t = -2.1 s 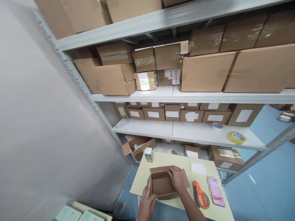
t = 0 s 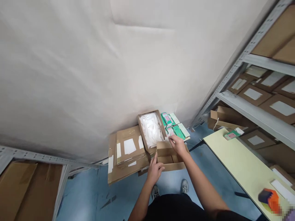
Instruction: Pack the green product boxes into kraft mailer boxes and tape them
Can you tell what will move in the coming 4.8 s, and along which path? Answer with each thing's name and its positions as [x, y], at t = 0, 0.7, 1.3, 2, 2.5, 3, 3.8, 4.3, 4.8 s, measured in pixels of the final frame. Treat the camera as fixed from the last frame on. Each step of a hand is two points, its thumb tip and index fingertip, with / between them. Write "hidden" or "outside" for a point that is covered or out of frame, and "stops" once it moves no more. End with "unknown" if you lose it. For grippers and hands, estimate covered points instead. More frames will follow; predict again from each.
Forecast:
kraft mailer box: [169, 157] [244, 160] [265, 156] [259, 154] stops
green product box: [234, 133] [234, 133] [234, 133] [231, 127] [232, 129] [242, 126] [253, 162] [253, 160] [246, 154]
small white packet: [168, 139] [236, 165] [253, 157] [252, 156] [252, 156] [252, 156] hidden hidden hidden
left hand: [163, 168]/[164, 167] [227, 162]/[230, 163] [247, 154]/[247, 155] [238, 124]/[232, 120] [238, 129]/[237, 125] [247, 125]/[247, 120] [258, 152]/[252, 154] [257, 151]/[251, 151] [248, 146]/[244, 141]
right hand: [171, 139]/[168, 139] [262, 170]/[260, 162] [287, 172]/[288, 167] [250, 130]/[248, 133] [243, 125]/[237, 126] [252, 128]/[252, 128] unknown

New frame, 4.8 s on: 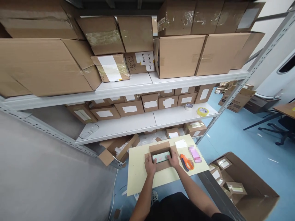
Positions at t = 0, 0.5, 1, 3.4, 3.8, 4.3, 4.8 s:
kraft mailer box: [161, 157] [161, 158] [167, 179] hidden outside outside [178, 175]
green product box: [161, 158] [161, 158] [168, 181] hidden hidden outside [179, 177]
small white packet: hidden hidden hidden outside outside outside [164, 177]
left hand: [156, 159]/[151, 154] [159, 168]/[159, 166] [168, 190]/[168, 189] unknown
right hand: [167, 155]/[170, 149] [167, 157]/[168, 150] [171, 167]/[167, 158] unknown

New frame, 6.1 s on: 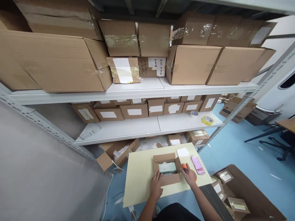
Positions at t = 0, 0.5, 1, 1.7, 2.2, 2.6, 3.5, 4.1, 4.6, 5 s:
orange and blue tape dispenser: [188, 170] [188, 170] [188, 170] [186, 171] [175, 166] [166, 161] [167, 169] [167, 168] [170, 163] [170, 161]
left hand: [162, 190]/[163, 173] [157, 175]/[158, 170] [157, 169]/[158, 158] [162, 176]/[159, 164] [163, 179]/[161, 166] [165, 179]/[161, 166] [163, 162]/[162, 164] [165, 163]/[164, 166] [161, 160]/[160, 162] [164, 158]/[164, 158]

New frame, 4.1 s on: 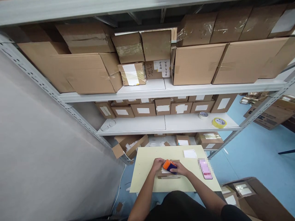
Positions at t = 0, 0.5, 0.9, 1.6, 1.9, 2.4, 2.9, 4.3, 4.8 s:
orange and blue tape dispenser: [170, 166] [172, 161] [171, 158] [170, 158] [169, 159] [171, 161] [174, 164] [174, 166] [196, 169]
left hand: [166, 160]/[165, 163] [162, 157]/[162, 158] [164, 154]/[165, 155] [168, 160]/[169, 160] [163, 154]/[166, 159] [164, 157]/[165, 160] [151, 159]/[152, 162] [162, 165]/[159, 163] [160, 165]/[159, 163]
right hand: [171, 171]/[170, 168] [173, 168]/[172, 162] [173, 167]/[172, 160] [171, 166]/[172, 161] [171, 168]/[169, 161] [171, 162]/[175, 163] [174, 165]/[178, 166] [174, 167]/[176, 167] [195, 170]/[200, 170]

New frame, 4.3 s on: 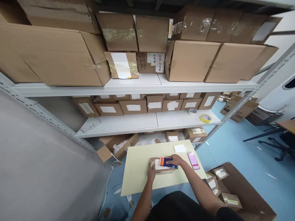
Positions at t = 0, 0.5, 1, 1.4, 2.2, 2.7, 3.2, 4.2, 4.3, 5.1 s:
kraft mailer box: [161, 166] [162, 164] [153, 165] [145, 166] [169, 164] [154, 168] [163, 168] [150, 166] [149, 167] [157, 163]
orange and blue tape dispenser: [168, 162] [188, 162] [157, 161] [153, 161] [190, 168] [154, 164] [162, 165] [157, 163] [155, 163] [181, 164]
right hand: [167, 164]/[170, 164] [187, 163]/[191, 163] [156, 162]/[161, 161] [151, 162]/[157, 159] [189, 168]/[194, 169] [153, 165]/[157, 161] [163, 167]/[166, 162] [155, 163]/[161, 162] [153, 164]/[159, 162] [180, 163]/[184, 161]

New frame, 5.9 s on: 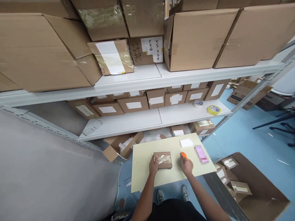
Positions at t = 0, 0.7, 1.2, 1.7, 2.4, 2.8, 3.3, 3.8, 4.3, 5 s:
kraft mailer box: [163, 160] [166, 154] [167, 151] stops
white label sheet: [187, 142] [187, 142] [187, 142] [186, 141] [188, 139] [194, 139] [198, 139] [204, 134] [192, 144] [185, 141]
left hand: [156, 156]/[156, 154] [163, 160]/[162, 159] [164, 153]/[160, 151] [184, 141]/[180, 140] [185, 141]/[183, 139] [191, 142]/[190, 140] [193, 138]/[190, 138] [190, 133]/[188, 134] [191, 147]/[188, 148] [185, 144]/[178, 143]
right hand: [181, 160]/[180, 159] [174, 158]/[175, 158] [180, 153]/[180, 151] [189, 149]/[188, 143] [190, 141]/[189, 139] unknown

